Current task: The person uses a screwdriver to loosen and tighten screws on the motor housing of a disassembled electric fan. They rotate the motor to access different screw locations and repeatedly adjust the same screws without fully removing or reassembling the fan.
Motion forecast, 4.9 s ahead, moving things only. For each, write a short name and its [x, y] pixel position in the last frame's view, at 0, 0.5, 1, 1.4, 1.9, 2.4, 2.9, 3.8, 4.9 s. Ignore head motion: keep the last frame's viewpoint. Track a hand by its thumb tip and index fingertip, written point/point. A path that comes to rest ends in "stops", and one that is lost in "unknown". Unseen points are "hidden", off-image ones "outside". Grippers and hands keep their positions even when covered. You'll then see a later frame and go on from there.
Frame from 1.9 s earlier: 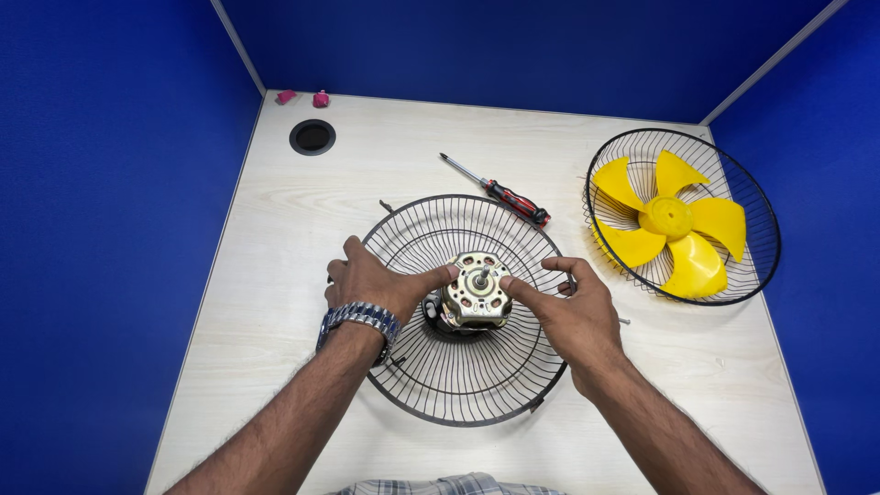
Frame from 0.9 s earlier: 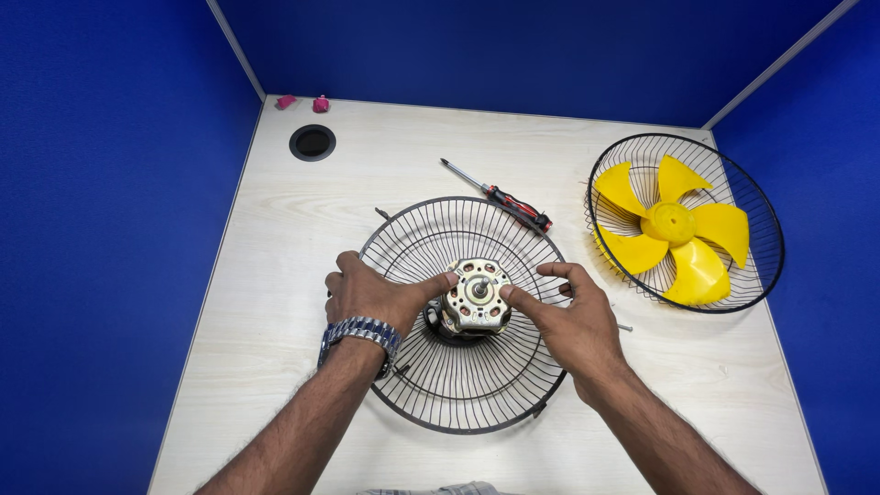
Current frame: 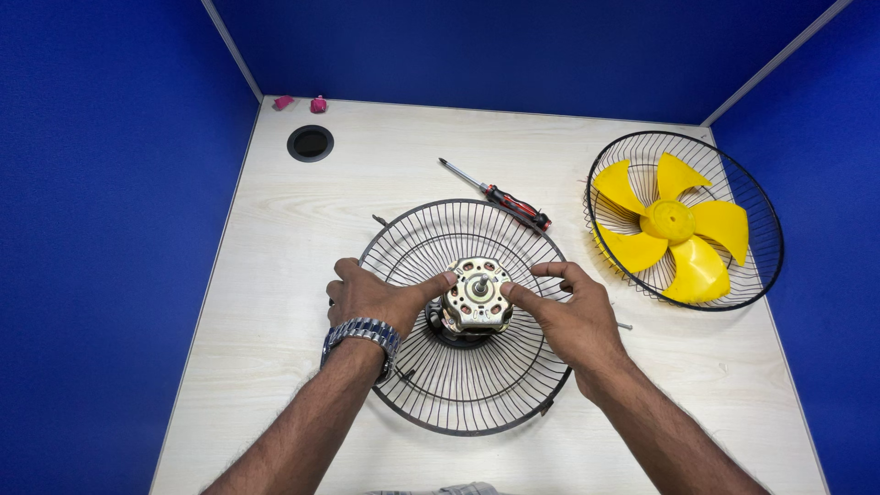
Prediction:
left hand: [450, 277]/[353, 275] [453, 276]/[357, 269] [461, 284]/[384, 222] [489, 330]/[465, 246] [485, 339]/[477, 256] [482, 333]/[465, 259] [472, 328]/[456, 263] [473, 315]/[450, 253] [432, 293]/[399, 233]
right hand: [508, 290]/[534, 278] [511, 289]/[526, 285] [512, 289]/[527, 286] [507, 309]/[527, 230] [486, 340]/[488, 256] [487, 329]/[507, 256] [486, 327]/[509, 259] [491, 315]/[506, 261] [639, 226]/[697, 174]

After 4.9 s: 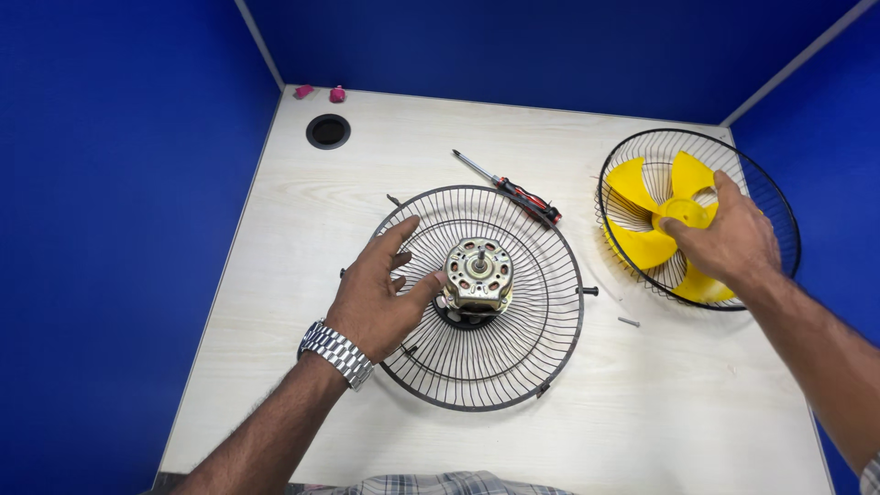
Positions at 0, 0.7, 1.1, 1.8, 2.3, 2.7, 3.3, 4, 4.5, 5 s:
silver fan motor: [477, 275] [477, 275] [477, 275] [477, 275] [480, 280] [477, 282] [478, 281] [477, 285] [473, 292] [470, 294]
yellow fan blade: [681, 217] [691, 196] [701, 215] [687, 227] stops
small silver screw: [628, 322] [628, 322] [628, 322] [637, 323] [553, 287] [510, 273] [494, 271] [480, 250] [458, 258] [454, 256]
left hand: [441, 280]/[412, 221] [434, 253]/[408, 205] [465, 254]/[440, 208] [456, 269]/[438, 226] [494, 327]/[458, 240] [497, 324]/[459, 240] [497, 326]/[462, 244] [494, 332]/[462, 251] [485, 332]/[471, 256] [467, 291]/[476, 246]
right hand: [661, 224]/[725, 172] [677, 201]/[714, 177] [677, 222]/[716, 200] [647, 334]/[651, 324] [571, 298]/[562, 287] [543, 272]/[541, 254] [522, 282]/[521, 271] [503, 255]/[502, 245] [486, 260]/[476, 251] [485, 265]/[474, 255]

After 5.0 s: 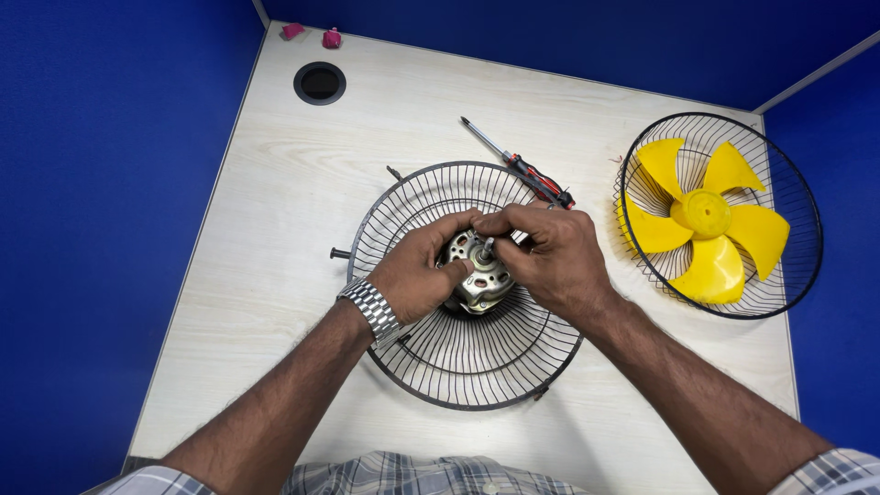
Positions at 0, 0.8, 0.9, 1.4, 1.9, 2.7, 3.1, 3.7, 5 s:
small silver screw: [474, 230] [491, 225] [487, 231] [492, 239] [495, 244] [497, 242] [500, 248] stops
red and black screwdriver: [521, 166] [521, 166] [521, 166] [523, 174] [527, 183] [682, 129] [617, 148] [572, 162] [543, 157]
left hand: [474, 266]/[485, 220] [474, 241]/[483, 218] [480, 241]/[484, 217] [486, 253]/[485, 222] [486, 253]/[490, 218] [490, 252]/[495, 223] [497, 247]/[498, 233] [495, 249]/[498, 239] [489, 242]/[493, 237]
right hand: [494, 240]/[483, 229] [498, 239]/[499, 216] [506, 236]/[505, 205] [545, 220]/[561, 187] [535, 178]/[549, 210] [743, 90]/[770, 64] [658, 109]/[749, 54] [595, 125]/[669, 48] [583, 110]/[601, 61]

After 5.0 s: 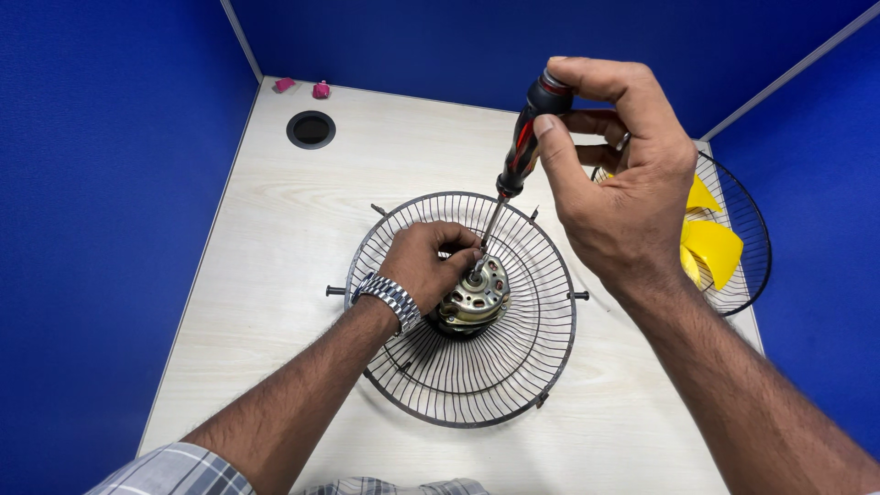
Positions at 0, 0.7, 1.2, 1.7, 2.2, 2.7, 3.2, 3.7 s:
left hand: [474, 256]/[477, 252] [467, 250]/[474, 237] [532, 156]/[507, 116] [547, 155]/[516, 110] [537, 142]/[512, 105] [535, 139]/[518, 107] [539, 137]/[510, 96] [547, 147]/[519, 104]
right hand: [548, 119]/[559, 76] [524, 132]/[557, 85] [526, 117]/[551, 76] [536, 113]/[560, 79] [550, 122]/[555, 85] [539, 121]/[543, 82] [545, 118]/[554, 87] [553, 122]/[573, 89]

